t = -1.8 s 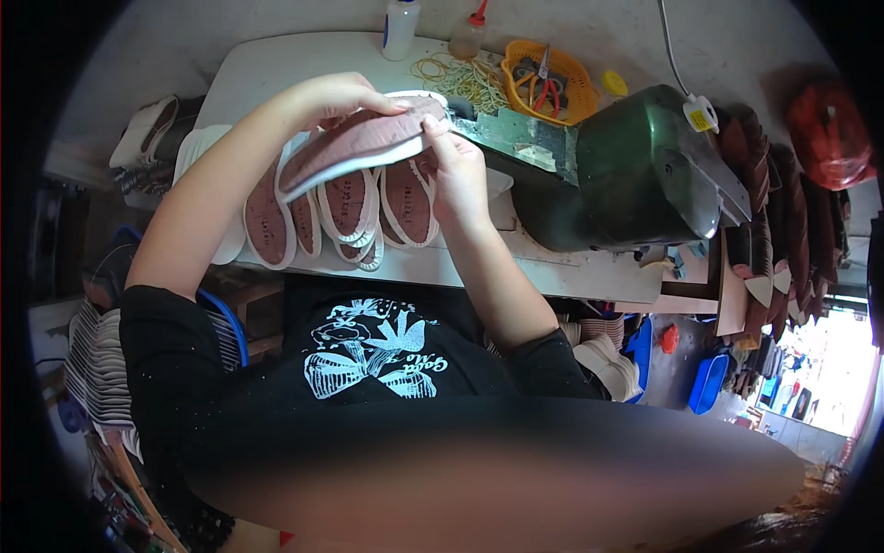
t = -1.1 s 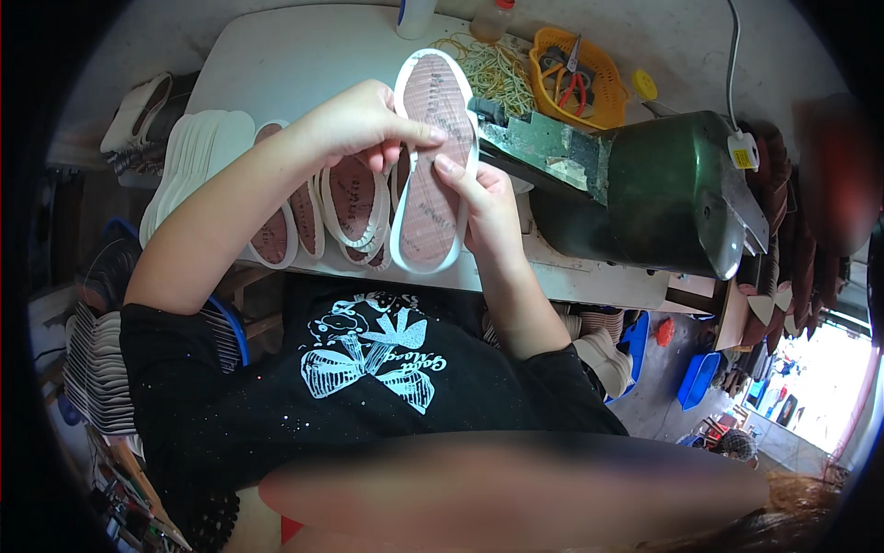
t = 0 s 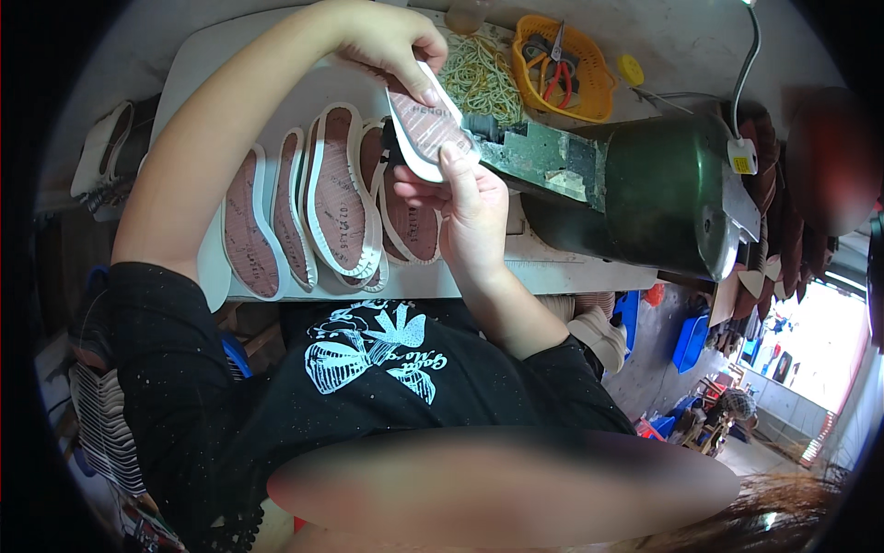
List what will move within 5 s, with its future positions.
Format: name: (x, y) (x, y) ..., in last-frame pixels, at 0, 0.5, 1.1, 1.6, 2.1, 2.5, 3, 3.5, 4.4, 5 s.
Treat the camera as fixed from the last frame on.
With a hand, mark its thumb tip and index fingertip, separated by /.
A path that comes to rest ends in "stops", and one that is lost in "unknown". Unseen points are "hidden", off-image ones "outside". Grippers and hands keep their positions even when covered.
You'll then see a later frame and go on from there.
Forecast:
pink insole with white edging: (425, 122) (345, 160) (439, 203) (404, 156) (340, 205) stops
pink insole with white edging: (249, 221) (249, 221) (249, 221) (249, 221) (249, 221) (260, 241) (356, 218) (418, 212) (412, 168) (438, 150)
left hand: (429, 106)/(420, 85) (415, 138)/(377, 132) (453, 135)/(423, 166) (370, 22)/(355, 50) (261, 231)/(225, 187) (272, 234)/(242, 203) (334, 215)/(307, 149) (413, 221)/(412, 204) (417, 123)/(407, 94) (443, 77)/(418, 71)
right hand: (455, 148)/(420, 152) (469, 141)/(430, 145) (446, 249)/(433, 255) (417, 178)/(391, 179) (358, 281)/(366, 228) (357, 305)/(352, 281) (363, 292)/(364, 245) (421, 246)/(416, 252) (431, 220)/(421, 224) (445, 225)/(426, 226)

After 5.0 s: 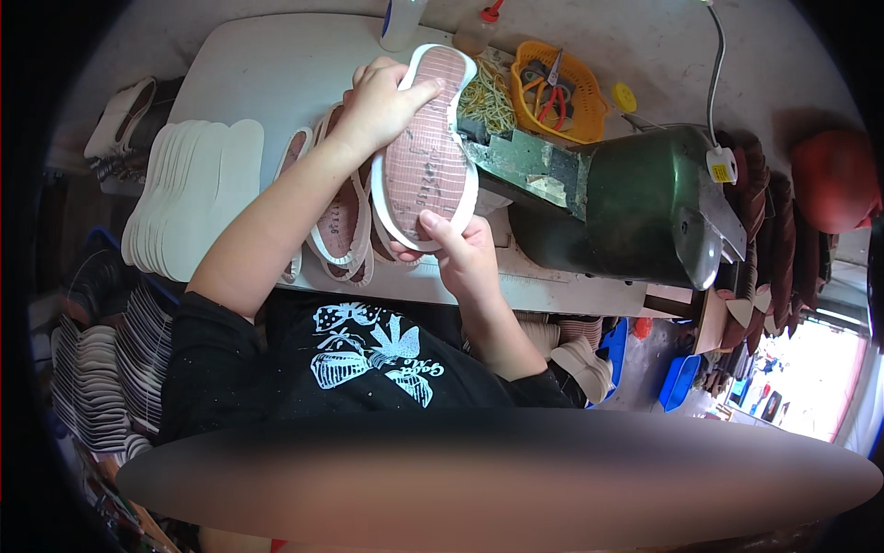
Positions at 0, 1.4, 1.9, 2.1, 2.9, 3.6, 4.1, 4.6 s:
pink insole with white edging: (427, 148) (383, 215) (418, 180) (420, 165) (428, 118) (343, 168) (434, 196) (421, 140)
left hand: (440, 87)/(420, 82) (423, 140)/(385, 169) (418, 146)/(395, 149) (423, 122)/(402, 126) (423, 109)/(438, 77) (411, 142)/(380, 148) (434, 145)/(397, 182) (391, 28)/(375, 72)
right hand: (428, 218)/(410, 220) (432, 186)/(416, 186) (432, 174)/(413, 175) (420, 203)/(407, 196) (433, 149)/(408, 149) (452, 143)/(415, 146) (452, 218)/(431, 230) (446, 154)/(413, 148)

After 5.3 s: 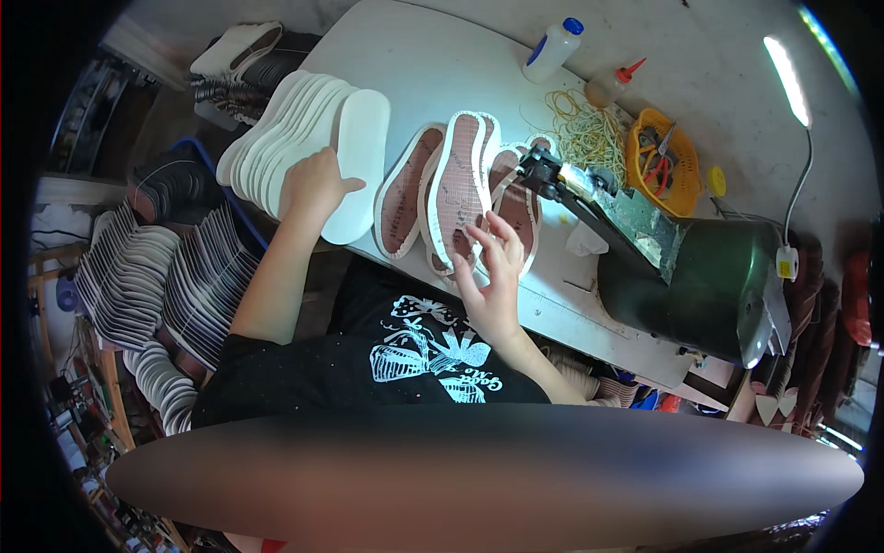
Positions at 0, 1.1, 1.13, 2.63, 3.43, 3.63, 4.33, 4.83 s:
pink insole with white edging: (356, 166) (519, 215) (516, 214) (569, 189) (572, 154) (566, 144) (542, 233) (575, 238)
left hand: (352, 183)/(332, 170) (511, 199)/(519, 188) (510, 202)/(516, 191) (571, 140)/(553, 130) (561, 159)/(552, 138) (558, 158)/(535, 134) (561, 176)/(517, 193) (554, 197)/(515, 197)
right hand: (458, 262)/(472, 230) (538, 223)/(513, 187) (529, 224)/(510, 193) (569, 229)/(550, 219) (580, 194)/(545, 187) (588, 191)/(547, 183) (567, 207)/(549, 207) (565, 224)/(542, 223)

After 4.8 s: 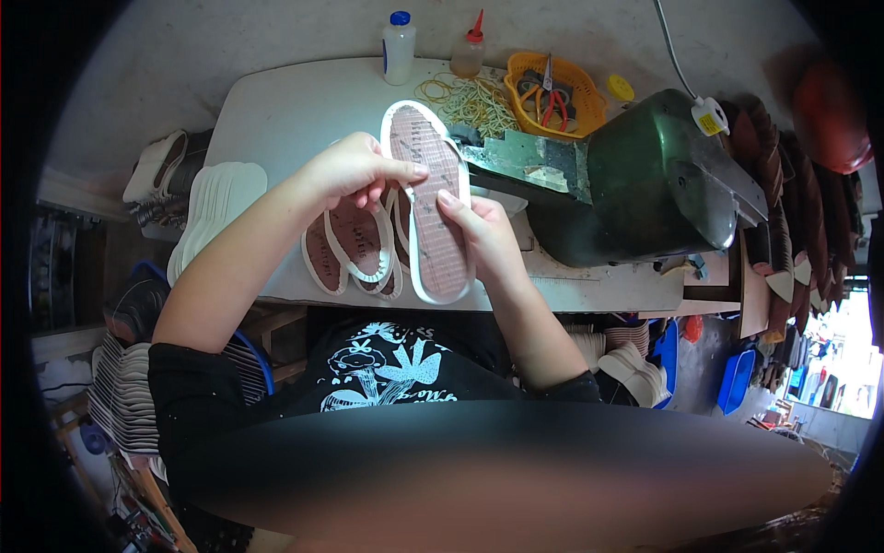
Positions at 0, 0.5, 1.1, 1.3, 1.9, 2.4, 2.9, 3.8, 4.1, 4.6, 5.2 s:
pink insole with white edging: (430, 202) (429, 172) (424, 129) (417, 128) (363, 145) (365, 209) (416, 184) (342, 183) (316, 230) (311, 271) (317, 235)
left hand: (426, 177)/(395, 194) (423, 130)/(397, 148) (424, 90)/(398, 78) (432, 113)/(445, 79) (411, 142)/(396, 142) (421, 152)/(399, 166) (434, 129)/(423, 158) (355, 98)/(374, 111) (289, 126)/(337, 132) (255, 174)/(294, 192) (237, 215)/(223, 199)
right hand: (448, 196)/(431, 206) (421, 253)/(409, 242) (435, 164)/(411, 167) (436, 154)/(414, 158) (453, 141)/(426, 151) (448, 147)/(429, 153) (455, 230)/(447, 234) (394, 206)/(383, 220) (381, 245)/(373, 257) (392, 248)/(378, 261) (367, 246)/(368, 235)

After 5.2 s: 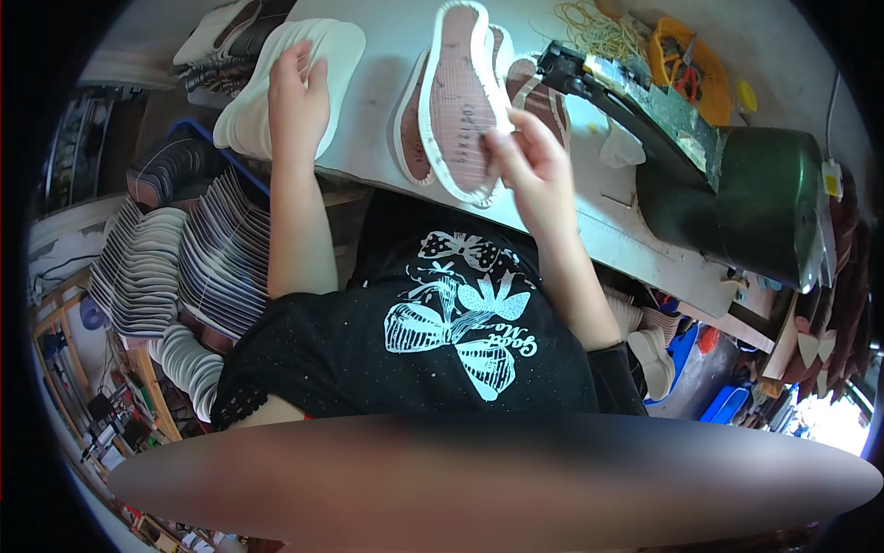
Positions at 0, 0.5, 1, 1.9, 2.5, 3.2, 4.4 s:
pink insole with white edging: (463, 104) (451, 58) stops
pink insole with white edging: (336, 76) (331, 96) (495, 58) (520, 127) (535, 96) (579, 93) (564, 49)
left hand: (329, 66)/(313, 47) (311, 99)/(301, 85) (465, 133)/(465, 117) (535, 126)/(526, 107) (537, 127)/(525, 80) (598, 44)/(577, 32) (586, 50)/(555, 31)
right hand: (497, 138)/(496, 127) (431, 137)/(438, 113) (493, 105)/(483, 82) (510, 166)/(504, 162) (516, 161)/(522, 169) (598, 132)/(578, 122) (620, 77)/(580, 71)

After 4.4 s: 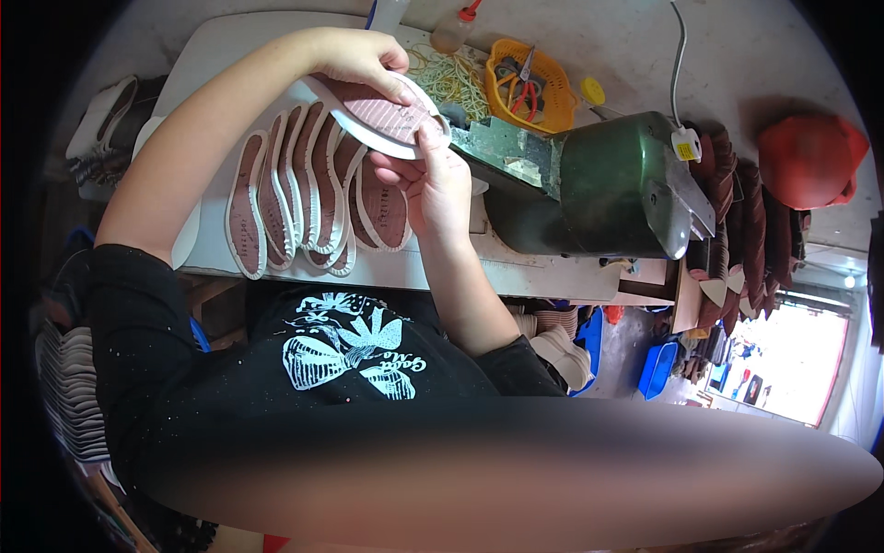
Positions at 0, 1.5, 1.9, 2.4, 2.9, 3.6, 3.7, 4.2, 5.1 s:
pink insole with white edging: (380, 113) (403, 151) (414, 122) (414, 110) (372, 109) (420, 186) (427, 177) (328, 161) (284, 187)
left hand: (405, 104)/(377, 91) (419, 112)/(394, 120) (426, 76)/(381, 88) (436, 99)/(426, 91) (399, 113)/(376, 104) (424, 112)/(380, 142) (422, 109)/(374, 133) (342, 24)/(326, 68) (174, 206)/(164, 197)
right hand: (435, 125)/(399, 129) (399, 197)/(388, 199) (410, 170)/(396, 170) (429, 127)/(403, 136) (439, 120)/(406, 128) (421, 218)/(408, 208) (433, 211)/(415, 204) (343, 187)/(332, 174) (316, 260)/(314, 233)

